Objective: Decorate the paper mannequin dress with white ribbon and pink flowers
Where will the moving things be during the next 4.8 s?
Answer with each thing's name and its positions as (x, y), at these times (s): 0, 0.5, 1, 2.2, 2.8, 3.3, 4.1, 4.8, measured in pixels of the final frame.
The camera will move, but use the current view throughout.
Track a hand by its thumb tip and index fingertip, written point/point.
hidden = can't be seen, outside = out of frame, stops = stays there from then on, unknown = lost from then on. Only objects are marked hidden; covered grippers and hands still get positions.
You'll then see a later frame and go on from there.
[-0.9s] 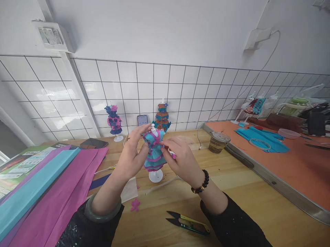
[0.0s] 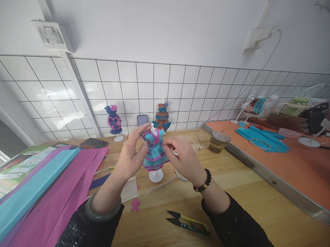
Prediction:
mini mannequin in a turquoise and pink ruffled paper dress: (155, 152) (156, 152) (162, 156) (153, 163) (146, 160) (144, 155) (150, 154) (150, 155)
left hand: (147, 143)/(150, 125) (147, 143)/(154, 125) (151, 150)/(169, 132) (151, 144)/(155, 138) (140, 137)/(142, 133) (137, 132)/(136, 129) (148, 137)/(149, 125) (127, 139)/(137, 128)
right hand: (167, 147)/(163, 148) (170, 145)/(160, 132) (174, 147)/(161, 132) (170, 152)/(159, 133) (162, 153)/(154, 150) (163, 153)/(155, 150) (174, 179)/(170, 179) (173, 180)/(173, 184)

